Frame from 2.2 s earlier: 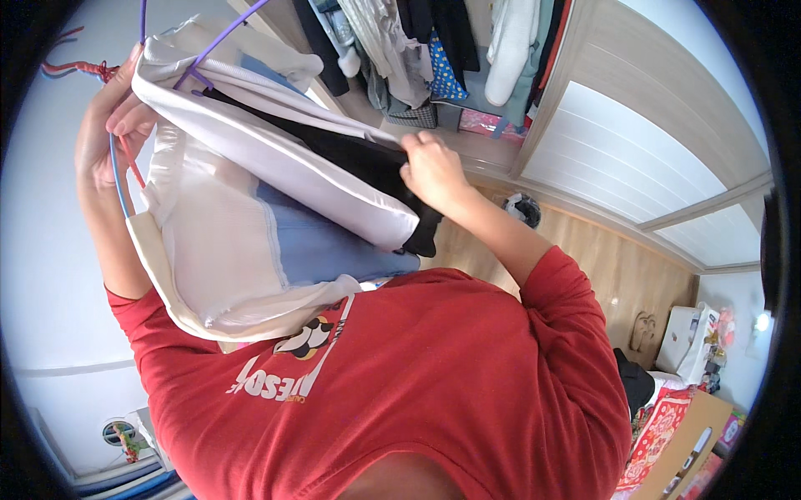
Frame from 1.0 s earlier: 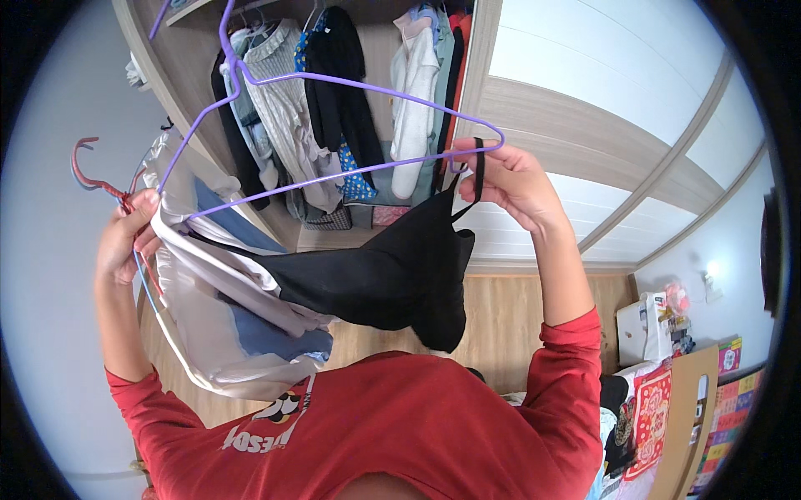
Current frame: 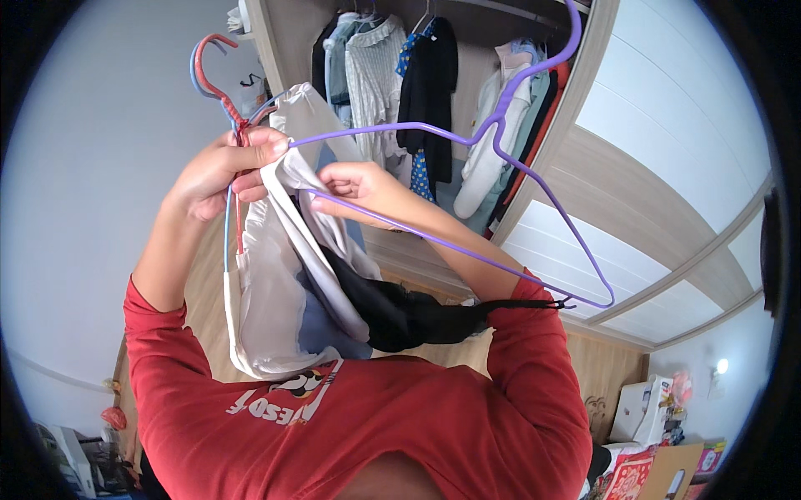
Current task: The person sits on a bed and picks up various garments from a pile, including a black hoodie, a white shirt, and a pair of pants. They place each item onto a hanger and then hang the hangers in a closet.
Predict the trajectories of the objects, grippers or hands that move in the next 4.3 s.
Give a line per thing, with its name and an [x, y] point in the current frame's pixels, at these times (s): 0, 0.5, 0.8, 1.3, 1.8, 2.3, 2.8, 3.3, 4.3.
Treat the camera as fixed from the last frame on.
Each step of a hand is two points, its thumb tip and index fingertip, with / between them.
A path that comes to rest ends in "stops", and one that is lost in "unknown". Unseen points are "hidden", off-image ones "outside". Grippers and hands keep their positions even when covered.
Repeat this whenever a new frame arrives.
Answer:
purple hanger: [466, 187] [427, 150] [413, 156] [406, 148] [401, 139] [408, 153] [425, 165] [449, 184] hidden
white cardigan: [323, 250] [362, 241] [410, 229] [447, 214] [437, 209] [403, 227] [292, 243] [311, 242] [352, 237]
black camisole: [400, 315] [407, 315] [410, 314] [408, 292] [409, 282] [413, 300] [398, 316] [395, 317] hidden
left hand: [277, 145]/[281, 154] [254, 144]/[256, 152] [252, 144]/[255, 149] [246, 145]/[249, 150] [244, 147]/[245, 154] [244, 149]/[241, 156] [253, 150]/[251, 158] [263, 155]/[266, 165] unknown
right hand: [319, 211]/[310, 197] [459, 235]/[456, 233] [548, 194]/[546, 181] [588, 160]/[572, 149] [572, 151]/[565, 153] [514, 199]/[519, 200] [438, 234]/[422, 209] [332, 236]/[331, 227] [444, 224]/[444, 213]

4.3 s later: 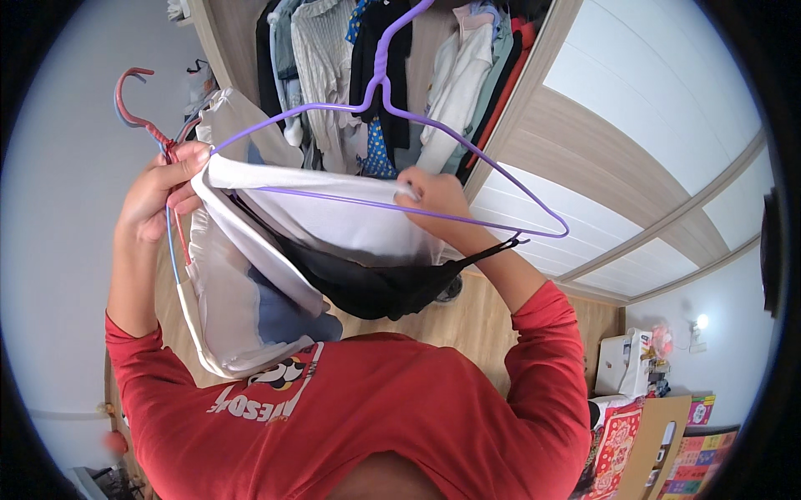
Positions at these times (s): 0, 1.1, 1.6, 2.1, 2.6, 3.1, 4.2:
purple hanger: hidden [328, 113] [324, 132] [449, 1] [530, 6] [555, 21] outside
white cardigan: [313, 219] [334, 182] [326, 193] [398, 110] [474, 109] [495, 125] [400, 80]
black camisole: hidden [345, 238] [311, 266] [339, 208] [413, 197] [424, 209] [358, 208]
cream garments on red and blue hangers: hidden [238, 286] [257, 272] [266, 254] [238, 240] [211, 270] [214, 243]
right hand: [407, 196]/[407, 185] [451, 114]/[450, 100] [413, 134]/[409, 146] [536, 44]/[523, 48] [608, 48]/[598, 57] [626, 66]/[621, 80] [544, 13]/[539, 21]

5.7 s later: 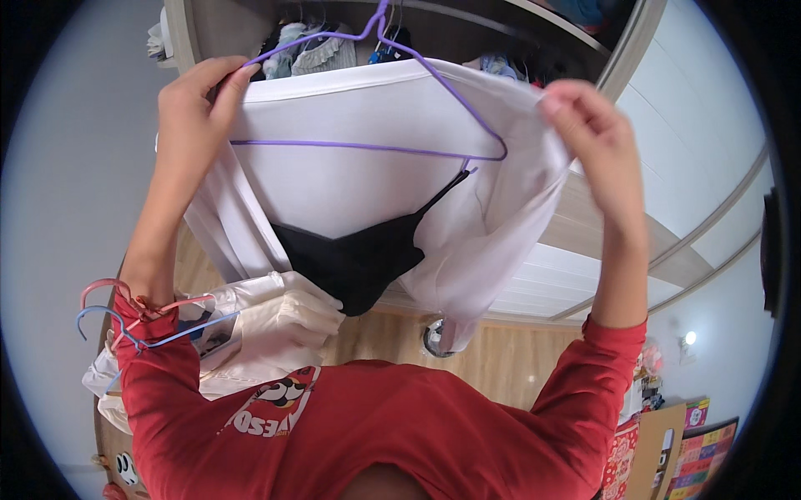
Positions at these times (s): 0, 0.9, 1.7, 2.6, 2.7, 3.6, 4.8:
purple hanger: [369, 90] [404, 83] [395, 100] [333, 95] [326, 97] [287, 88] [328, 136]
white cardigan: [376, 181] [372, 170] [372, 175] [347, 178] [345, 180] [324, 178] [320, 218]
black camisole: [350, 262] [336, 283] [347, 288] [345, 282] [343, 281] [324, 267] [338, 319]
cream garments on red and blue hangers: [244, 337] [227, 339] [230, 338] [249, 338] [254, 339] [241, 339] [236, 353]
left hand: [249, 71]/[244, 61] [235, 92]/[246, 59] [292, 136]/[305, 131] [256, 56]/[261, 44] [243, 54]/[249, 40] [239, 71]/[240, 61] [318, 123]/[318, 103]
right hand: [543, 113]/[533, 109] [515, 98]/[507, 87] [487, 121]/[484, 112] [497, 165]/[512, 128] [487, 190]/[502, 153] [465, 307]/[454, 301] [312, 91]/[315, 80]

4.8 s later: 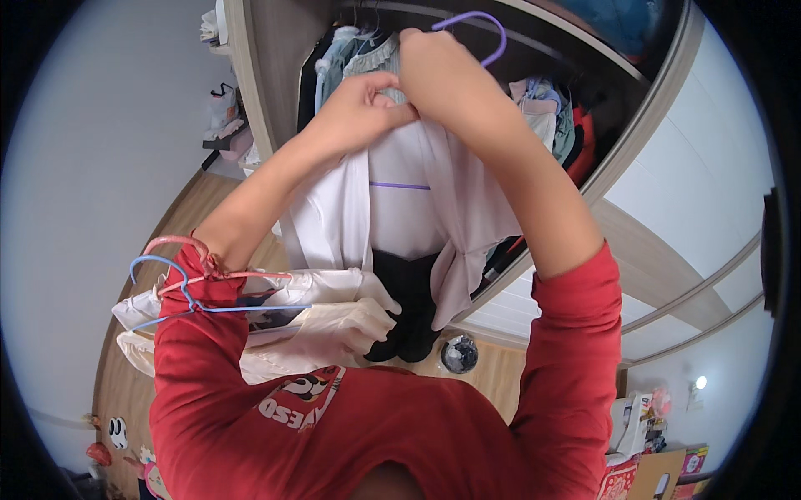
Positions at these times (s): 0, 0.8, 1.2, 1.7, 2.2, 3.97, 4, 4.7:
purple hanger: [419, 125] [388, 119] [388, 113] [355, 121] [416, 111] [420, 128] [424, 122] [444, 68]
white cardigan: [400, 200] [393, 163] [374, 162] [371, 172] [403, 183] [405, 236] [401, 233] [415, 212]
black camisole: [403, 300] [418, 234] [408, 239] [365, 262] [396, 265] hidden hidden [410, 370]
cream garments on red and blue hangers: [288, 322] [305, 312] [294, 342] [297, 334] [297, 334] [296, 335] [295, 333] [286, 355]
left hand: [412, 111]/[411, 94] [386, 54]/[393, 52] [386, 51]/[388, 45] [336, 71]/[340, 64] [362, 117]/[368, 105] [428, 95]/[423, 107] [429, 88]/[424, 101] [445, 46]/[454, 68]
right hand: [413, 81]/[415, 72] [370, 242]/[363, 230] [297, 278]/[311, 276] [403, 218]/[390, 221] [549, 115]/[534, 93] [394, 184]/[384, 152] [390, 176]/[383, 149] [497, 105]/[504, 87]

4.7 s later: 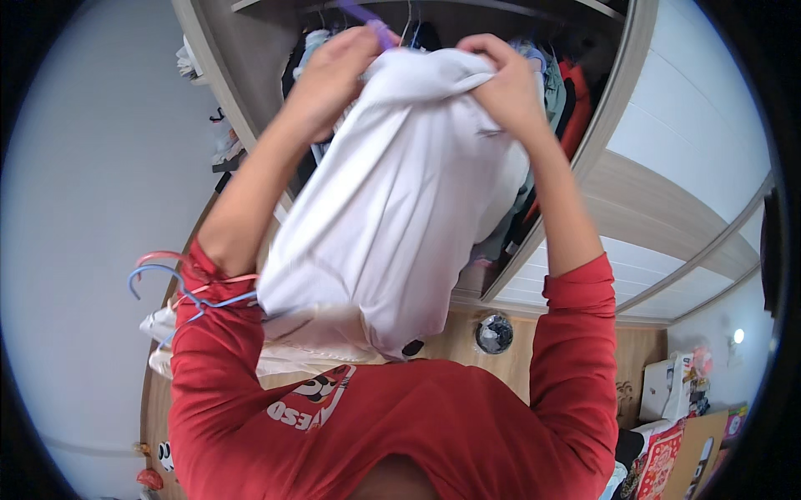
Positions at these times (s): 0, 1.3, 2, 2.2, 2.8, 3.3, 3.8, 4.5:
purple hanger: [390, 52] [441, 81] [463, 45] [451, 36] [449, 44] [462, 59] [426, 31] [390, 76]
white cardigan: [394, 194] [431, 175] [445, 206] [441, 200] [415, 200] [417, 199] [405, 196] [391, 165]
black camisole: [412, 349] [434, 324] [442, 340] [446, 340] [425, 334] [407, 329] [408, 340] [414, 311]
cream garments on red and blue hangers: [288, 344] [319, 320] [315, 331] [332, 325] [322, 326] [323, 323] [314, 325] [320, 307]
left hand: [379, 32]/[399, 50] [417, 67]/[420, 50] [446, 116]/[456, 84] [442, 101]/[446, 78] [429, 89]/[434, 75] [438, 109]/[450, 104] [402, 45]/[428, 78] [324, 41]/[345, 44]
right hand: [455, 74]/[458, 55] [512, 139]/[496, 116] [462, 79]/[450, 46] [452, 74]/[439, 53] [435, 111]/[397, 76] [468, 115]/[458, 94] [449, 80]/[451, 72] [475, 171]/[473, 149]

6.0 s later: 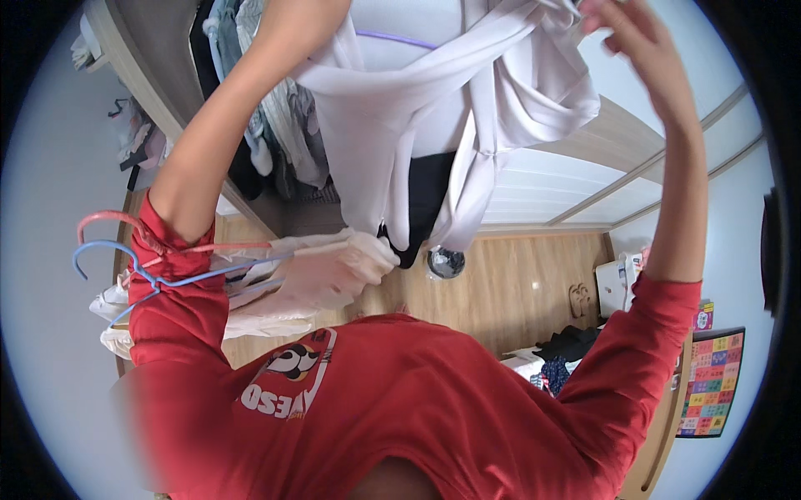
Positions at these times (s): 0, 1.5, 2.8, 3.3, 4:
purple hanger: [400, 31] [455, 23] outside outside outside
white cardigan: [438, 94] [504, 94] [438, 70] [382, 29] [401, 30]
black camisole: [423, 200] [430, 208] [397, 185] [334, 127] [369, 82]
cream garments on red and blue hangers: [275, 281] [275, 251] [276, 292] [253, 231] [309, 161]
left hand: outside [234, 94]/[244, 87] [214, 110]/[218, 106] [170, 121]/[175, 118] [284, 62]/[287, 55]
right hand: outside [567, 12]/[568, 11] [485, 20]/[463, 16] outside outside

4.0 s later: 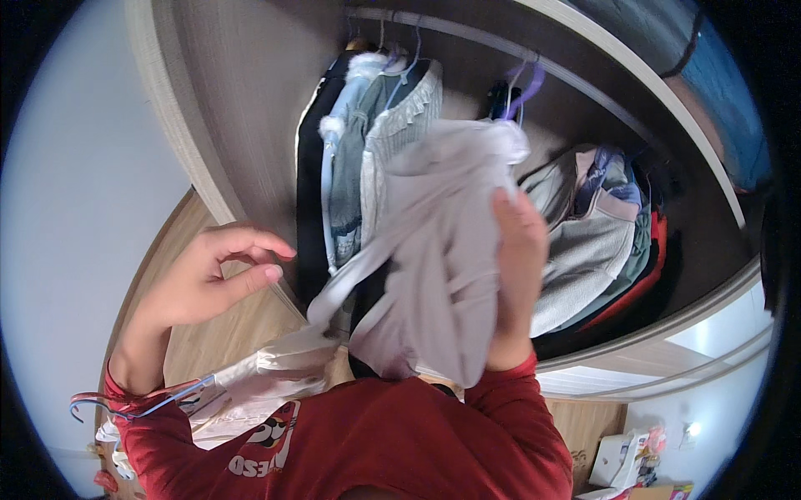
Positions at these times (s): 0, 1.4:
purple hanger: [504, 125] [455, 88]
white cardigan: [438, 244] [428, 181]
black camisole: [367, 306] [396, 291]
cream garments on red and blue hangers: [250, 387] [245, 366]
left hand: [276, 271]/[288, 256] [216, 279]/[222, 275]
right hand: [500, 189]/[484, 198] [445, 93]/[454, 92]

